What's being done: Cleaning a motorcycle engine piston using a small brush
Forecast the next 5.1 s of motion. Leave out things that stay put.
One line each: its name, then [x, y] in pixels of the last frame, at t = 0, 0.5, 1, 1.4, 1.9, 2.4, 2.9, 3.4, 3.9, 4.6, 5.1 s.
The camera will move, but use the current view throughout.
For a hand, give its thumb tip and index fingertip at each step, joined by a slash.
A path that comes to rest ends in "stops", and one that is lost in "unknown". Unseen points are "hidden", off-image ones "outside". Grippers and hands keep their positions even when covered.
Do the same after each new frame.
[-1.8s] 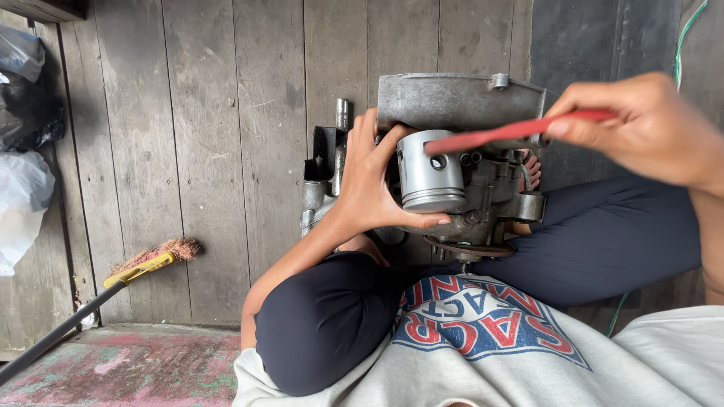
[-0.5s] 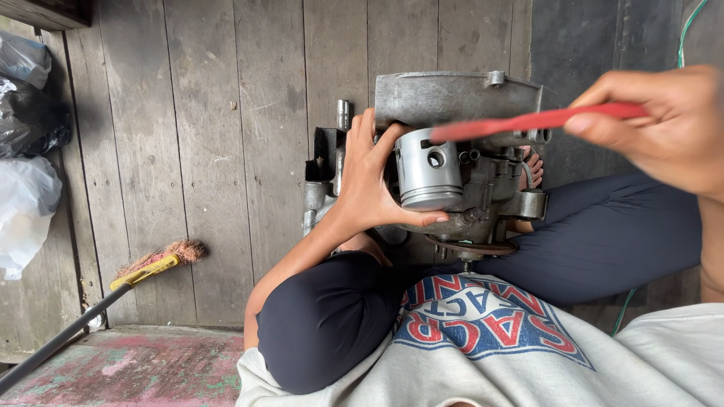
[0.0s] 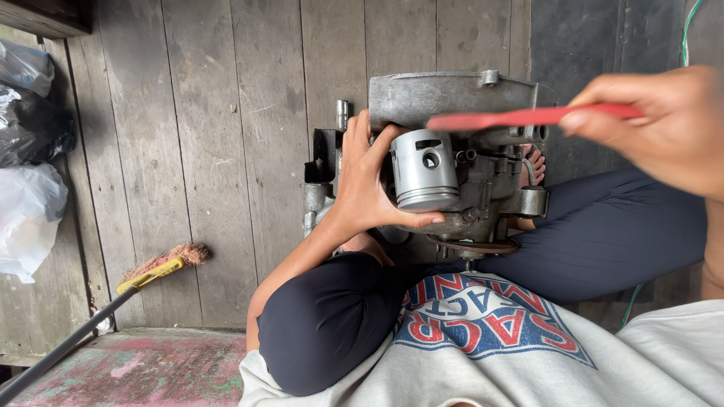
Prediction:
red-handled wire brush: [529, 116] [549, 115] [539, 126] [553, 116] [541, 133] [539, 123] [524, 116] [483, 159] [495, 127] [505, 112] [500, 140]
right hand: [572, 122]/[572, 124] [584, 122]/[585, 122] [571, 132]/[577, 126] [587, 128]/[597, 116] [572, 140]/[586, 127] [567, 137]/[589, 120] [557, 124]/[574, 112] [532, 152]/[540, 163] [536, 138]/[539, 148] [545, 126]/[540, 122] [545, 144]/[537, 133]

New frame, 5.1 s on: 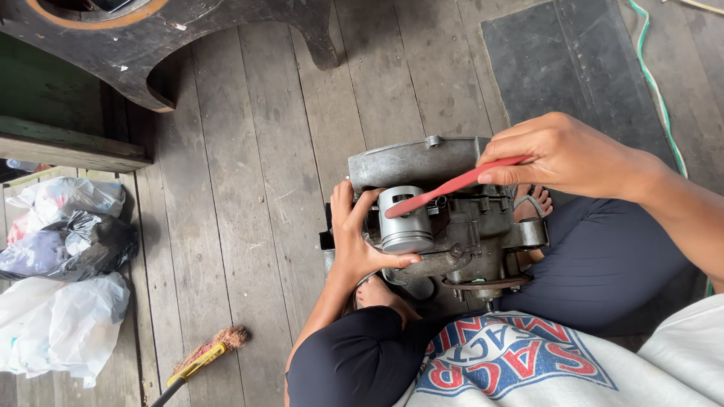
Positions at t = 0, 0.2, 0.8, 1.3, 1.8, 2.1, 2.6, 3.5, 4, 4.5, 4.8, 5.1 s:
red-handled wire brush: [455, 184] [456, 183] [457, 170] [465, 145] [464, 173] [450, 167] [449, 187] [453, 179] [457, 159] [448, 200] [455, 166] [453, 159]
left hand: [423, 261]/[383, 195] [421, 258]/[380, 197] [415, 249]/[345, 175] [419, 247]/[328, 173] [416, 249]/[343, 162] stops
right hand: [489, 181]/[484, 174] [489, 182]/[482, 175] [494, 166]/[485, 160] [500, 138]/[496, 138] [505, 176]/[478, 162] [484, 175]/[456, 162] [483, 193]/[453, 176] [484, 182]/[458, 167] [488, 168]/[464, 153] [482, 202]/[456, 187] [483, 177]/[462, 164] [482, 169]/[458, 155]

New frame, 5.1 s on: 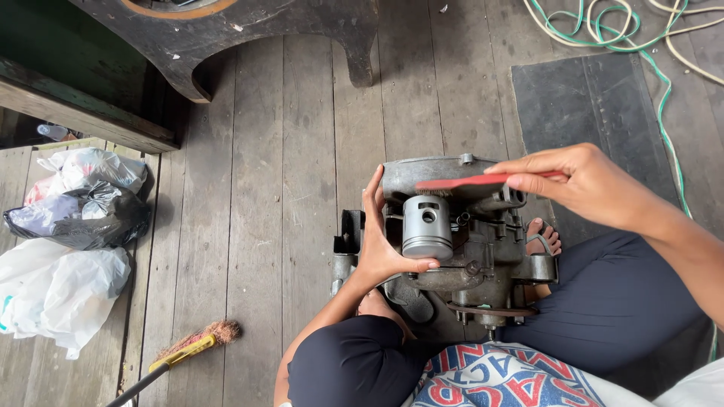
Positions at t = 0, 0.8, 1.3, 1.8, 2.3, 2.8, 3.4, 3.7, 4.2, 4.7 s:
red-handled wire brush: [486, 180] [488, 181] [471, 219] [472, 209] [486, 181] [480, 208] [481, 197] [482, 192] [478, 189] [478, 196]
right hand: [514, 192]/[492, 177] [514, 194]/[493, 178] [502, 227]/[479, 210] [503, 215]/[481, 199] [510, 198]/[490, 179] [508, 220]/[485, 202] [509, 205]/[486, 195] [511, 197]/[488, 185] [512, 193]/[499, 184] [513, 195]/[499, 188]

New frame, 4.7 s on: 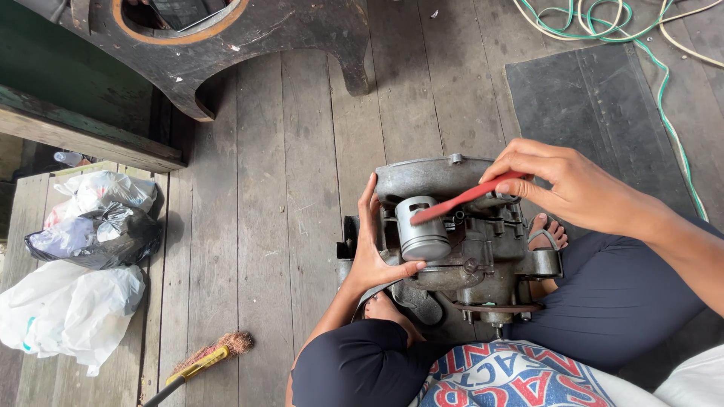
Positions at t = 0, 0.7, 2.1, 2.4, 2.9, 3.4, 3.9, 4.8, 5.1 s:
red-handled wire brush: [468, 196] [466, 199] [465, 186] [459, 188] [458, 209] [462, 183] [460, 206] [469, 222] [457, 223]
right hand: [502, 193]/[488, 187] [509, 194]/[482, 190] [510, 183]/[484, 179] [504, 181]/[481, 177] [503, 198]/[478, 196] [508, 174]/[485, 168] [504, 194]/[477, 193] [506, 193]/[486, 198] [495, 194]/[477, 196]

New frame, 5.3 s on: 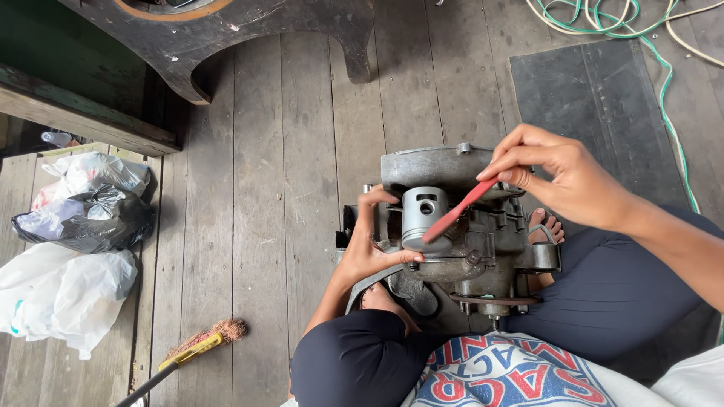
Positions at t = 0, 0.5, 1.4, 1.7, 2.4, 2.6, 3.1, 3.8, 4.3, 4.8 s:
red-handled wire brush: [462, 205] [459, 198] [454, 212] [451, 221] [455, 214] [466, 184] [469, 202] [466, 206] [461, 221] [466, 188]
left hand: [422, 264]/[390, 200] [425, 268]/[408, 194] [424, 268]/[409, 197] [424, 271]/[409, 197] [425, 270]/[409, 198] [425, 270]/[410, 198] [426, 270]/[409, 195] stops
right hand: [500, 181]/[483, 181] [498, 181]/[481, 179] [496, 193]/[478, 192] [494, 202]/[475, 202] [489, 209]/[474, 200] [497, 187]/[485, 180] [498, 198]/[484, 187] [494, 204]/[484, 196] [490, 207]/[483, 198] [493, 184]/[489, 175]

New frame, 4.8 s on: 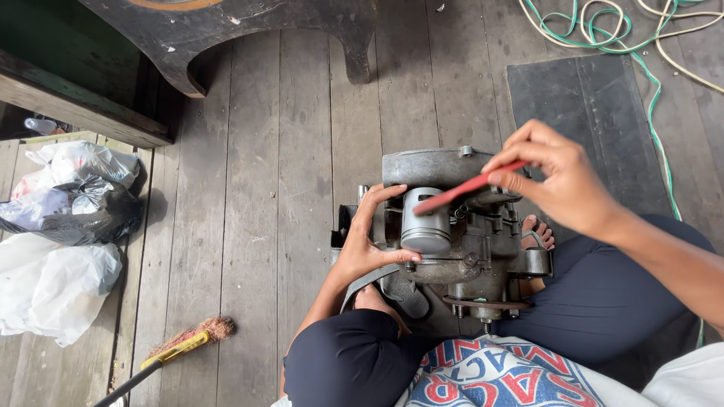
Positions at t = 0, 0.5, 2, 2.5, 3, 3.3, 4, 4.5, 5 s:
red-handled wire brush: [466, 187] [465, 199] [471, 194] [475, 185] [472, 181] [472, 185] [465, 184] [463, 192] [455, 197]
left hand: [421, 263]/[404, 191] [423, 262]/[408, 191] [423, 259]/[392, 181] [419, 254]/[388, 183] [419, 253]/[392, 183] [416, 249]/[389, 184] [416, 254]/[389, 184] [414, 258]/[386, 188] [414, 254]/[375, 182]
right hand: [493, 184]/[489, 175] [485, 194]/[480, 189] [493, 193]/[490, 181] [494, 188]/[491, 177] [491, 181]/[492, 169] [490, 185]/[490, 171] [492, 183]/[483, 170] [491, 193]/[475, 187] [502, 197]/[482, 190]

